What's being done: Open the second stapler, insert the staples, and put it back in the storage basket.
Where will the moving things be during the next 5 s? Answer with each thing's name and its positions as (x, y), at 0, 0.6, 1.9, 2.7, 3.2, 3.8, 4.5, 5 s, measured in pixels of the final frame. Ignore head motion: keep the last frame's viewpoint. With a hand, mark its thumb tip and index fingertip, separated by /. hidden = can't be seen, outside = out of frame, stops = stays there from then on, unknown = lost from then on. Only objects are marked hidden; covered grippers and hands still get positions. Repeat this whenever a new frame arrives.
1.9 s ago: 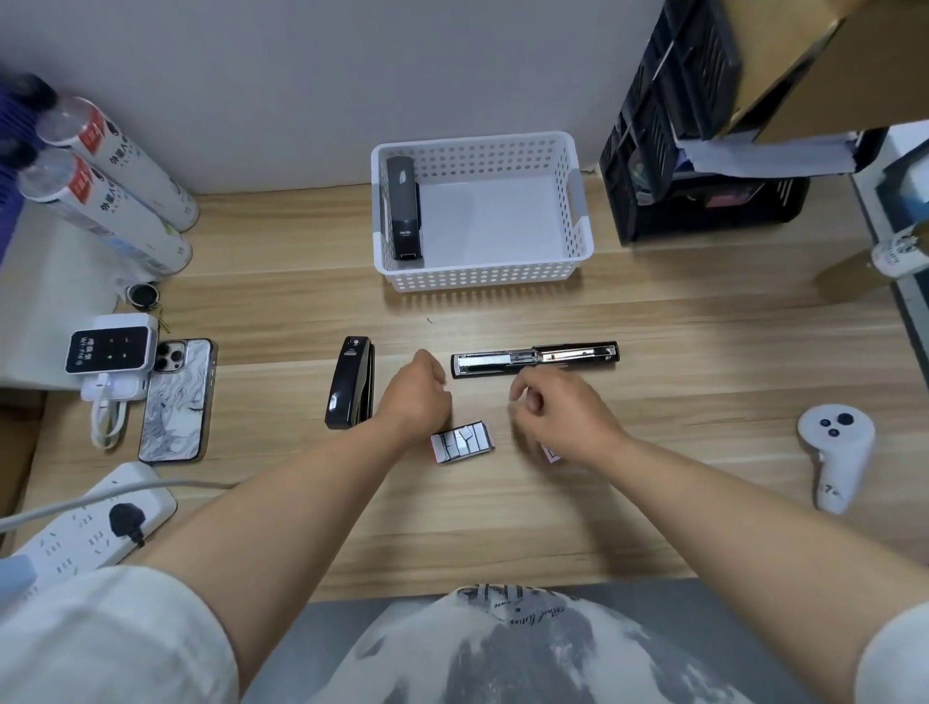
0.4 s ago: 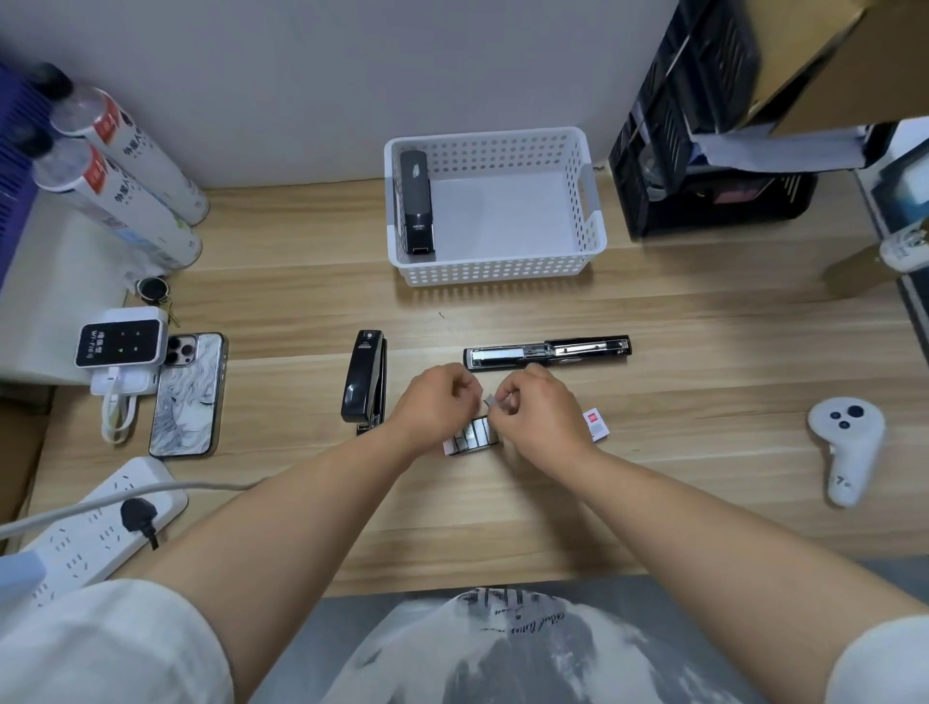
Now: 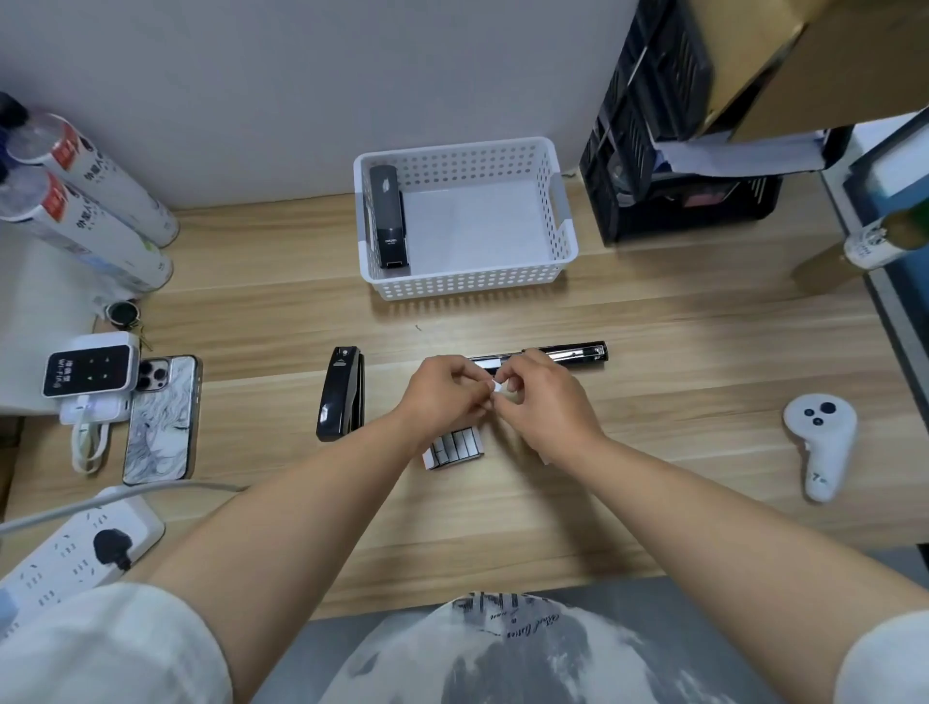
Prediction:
small black stapler: (540, 357) (505, 363) (510, 363) (527, 359) (521, 361) (474, 370) (496, 356) (487, 199)
silver staple strip: (499, 386) (487, 364) (486, 365) hidden hidden hidden hidden hidden
left hand: (489, 389)/(489, 391) (458, 374)/(450, 351) (455, 377)/(454, 358) (441, 383)/(448, 369) (437, 388)/(449, 376) (461, 358)/(440, 349) (475, 342)/(464, 342) (496, 186)/(493, 220)
right hand: (496, 397)/(500, 385) (514, 358)/(512, 359) (516, 377)/(510, 368) (567, 356)/(580, 346) (558, 349)/(570, 334) (476, 377)/(470, 360) (522, 363)/(514, 352) (552, 239)/(562, 203)

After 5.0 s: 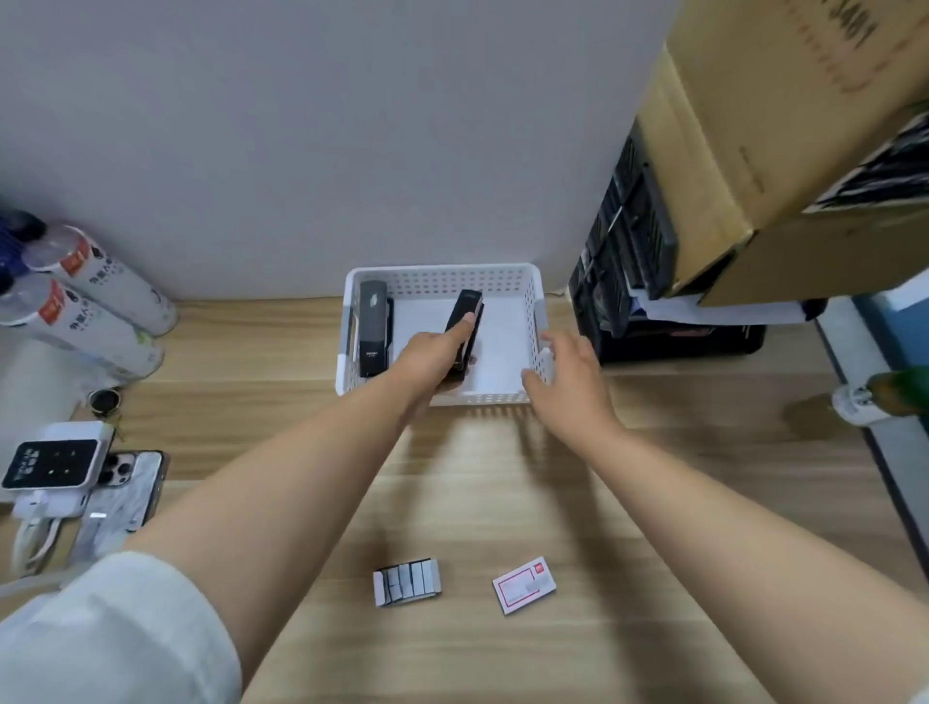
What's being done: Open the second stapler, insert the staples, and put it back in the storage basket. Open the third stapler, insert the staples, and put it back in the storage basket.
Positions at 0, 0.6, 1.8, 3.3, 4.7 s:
small black stapler: (463, 331) (521, 322) (514, 333) stops
glossy black stapler with sliding magazine: hidden hidden (398, 521) (462, 509) (460, 513)
left hand: (473, 318)/(472, 345) (531, 322)/(521, 337) (381, 533)/(385, 515) (402, 550)/(408, 506) (409, 527)/(417, 507)
right hand: (527, 371)/(540, 335) (535, 394)/(552, 351) (468, 509)/(465, 515) (505, 508)/(512, 508) (505, 542)/(498, 490)

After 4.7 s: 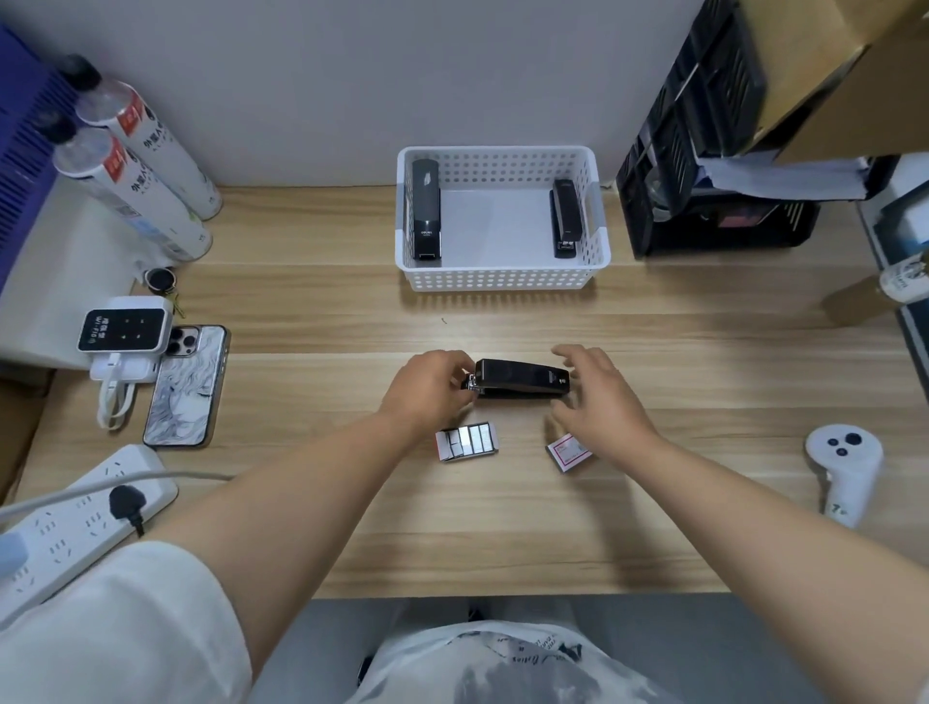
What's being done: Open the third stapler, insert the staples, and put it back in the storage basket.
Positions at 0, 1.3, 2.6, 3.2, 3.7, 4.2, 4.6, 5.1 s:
glossy black stapler with sliding magazine: (518, 379) (549, 371) stops
silver staple strip: hidden hidden (466, 424) (477, 378) (468, 376) stops
left hand: (468, 393)/(474, 377) (443, 429)/(435, 422) (450, 429)/(450, 417) (469, 381)/(465, 374) (463, 375)/(461, 372) (461, 377)/(458, 373) (449, 438)/(435, 427) (437, 444)/(438, 431)
right hand: (560, 406)/(553, 360) (536, 422)/(539, 412) (485, 417)/(485, 421) (487, 395)/(473, 393) (499, 417)/(482, 417) (497, 420)/(480, 423) (461, 449)/(463, 439) (459, 450)/(463, 442)

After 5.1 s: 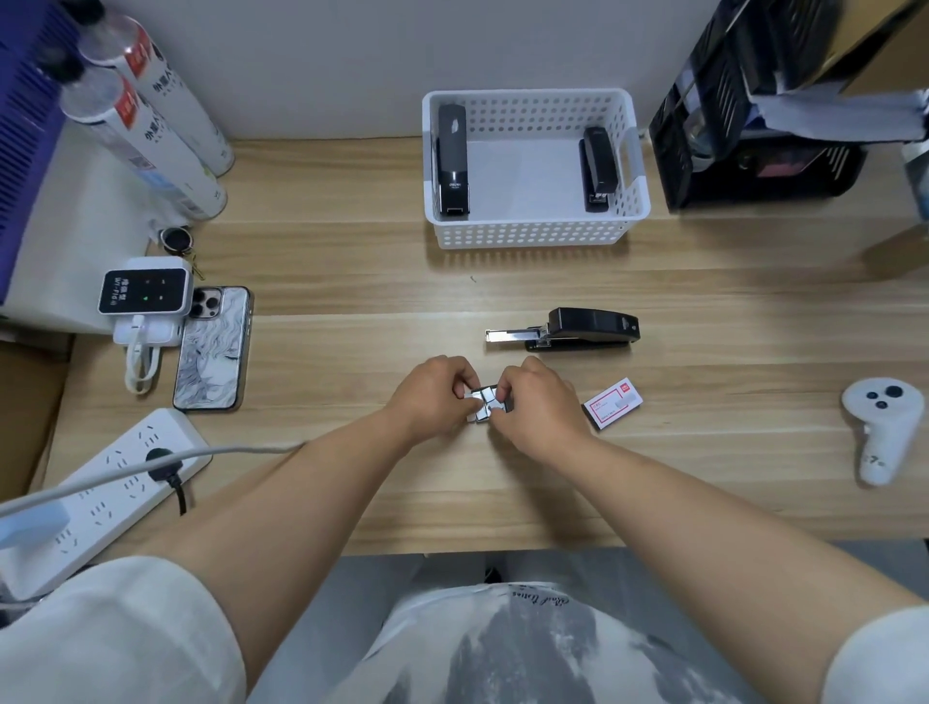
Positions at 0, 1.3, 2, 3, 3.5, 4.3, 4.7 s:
short silver staple strip: (488, 399) (514, 364) (511, 371) (468, 373) (469, 385) stops
left hand: (473, 403)/(473, 391) (519, 375)/(518, 370) (508, 372)/(509, 382) (464, 368)/(468, 373) (463, 382)/(464, 381) stops
right hand: (496, 409)/(500, 401) (509, 369)/(517, 377) (513, 385)/(515, 374) (505, 411)/(501, 396) (499, 407)/(499, 403) stops

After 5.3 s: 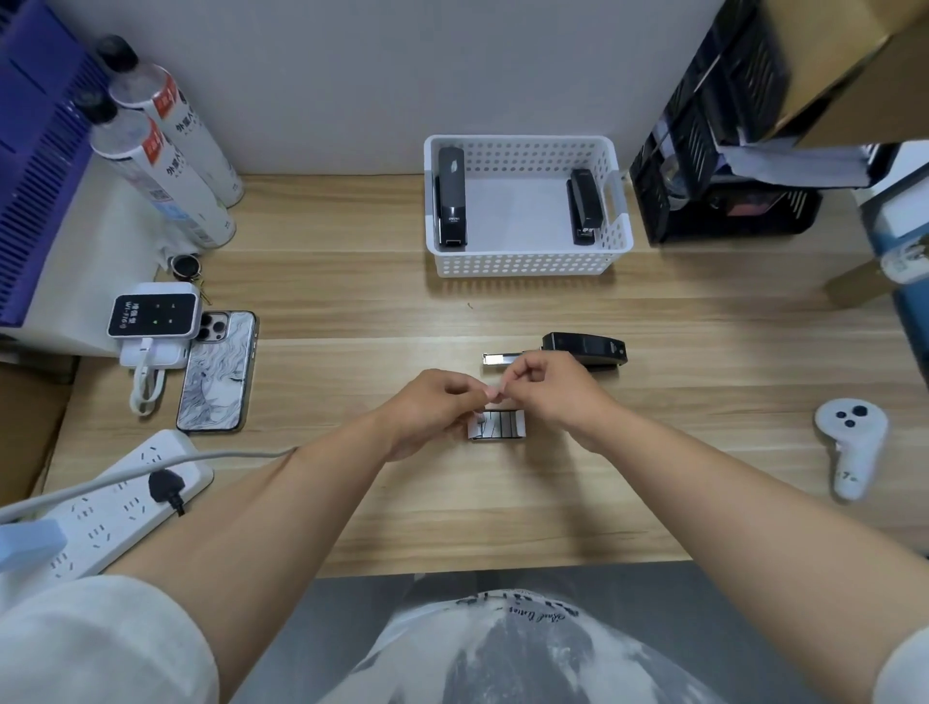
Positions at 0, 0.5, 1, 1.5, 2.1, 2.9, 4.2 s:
short silver staple strip: (493, 393) (507, 363) hidden hidden (475, 372) (477, 368) (494, 370)
left hand: (497, 395)/(495, 407) (504, 371)/(505, 383) (456, 366)/(462, 360) (461, 368)/(458, 366) (471, 362)/(473, 365) (473, 368)/(473, 371) (487, 367)/(496, 371)
right hand: (506, 391)/(504, 393) (508, 369)/(506, 355) (520, 354)/(517, 354) (522, 355)/(516, 356) (512, 347)/(504, 339) (530, 368)/(507, 360) (504, 375)/(497, 366)

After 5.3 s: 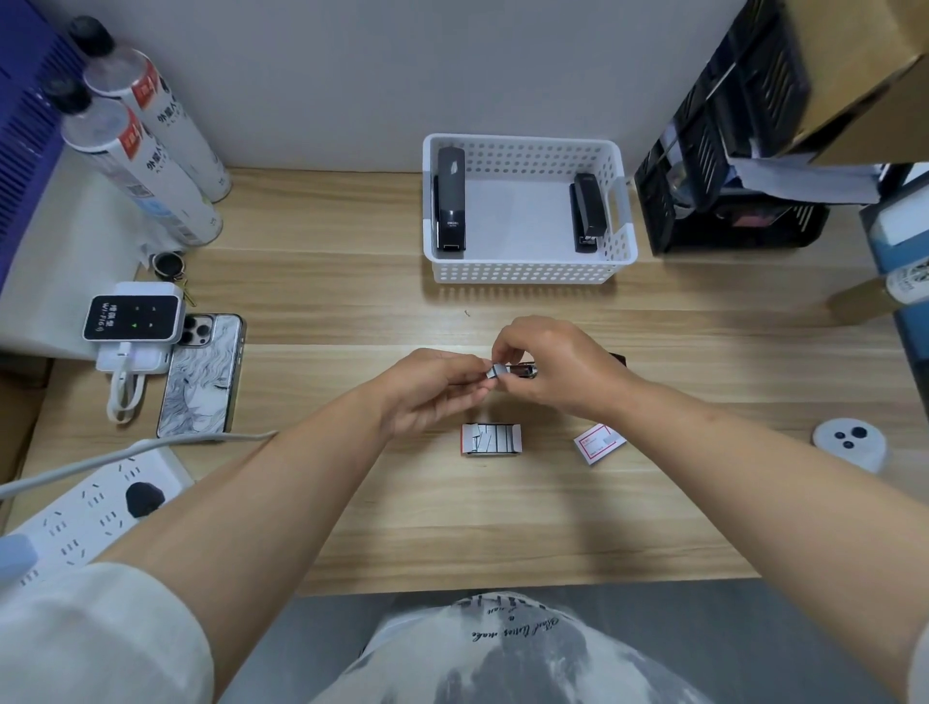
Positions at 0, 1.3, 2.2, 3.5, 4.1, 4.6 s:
glossy black stapler with sliding magazine: (615, 360) (615, 360) (554, 365) (572, 363) (604, 371) (604, 371)
short silver staple strip: (495, 372) (465, 356) hidden hidden (490, 409) (501, 429)
left hand: (489, 369)/(495, 372) (466, 362)/(472, 354) (484, 366)/(486, 359) (474, 381)/(485, 359) (485, 421)/(492, 411) (493, 435)/(499, 416)
right hand: (502, 375)/(502, 363) (525, 370)/(521, 366) (554, 385)/(554, 345) (545, 398)/(518, 370) (550, 393)/(532, 373) (515, 452)/(508, 434)

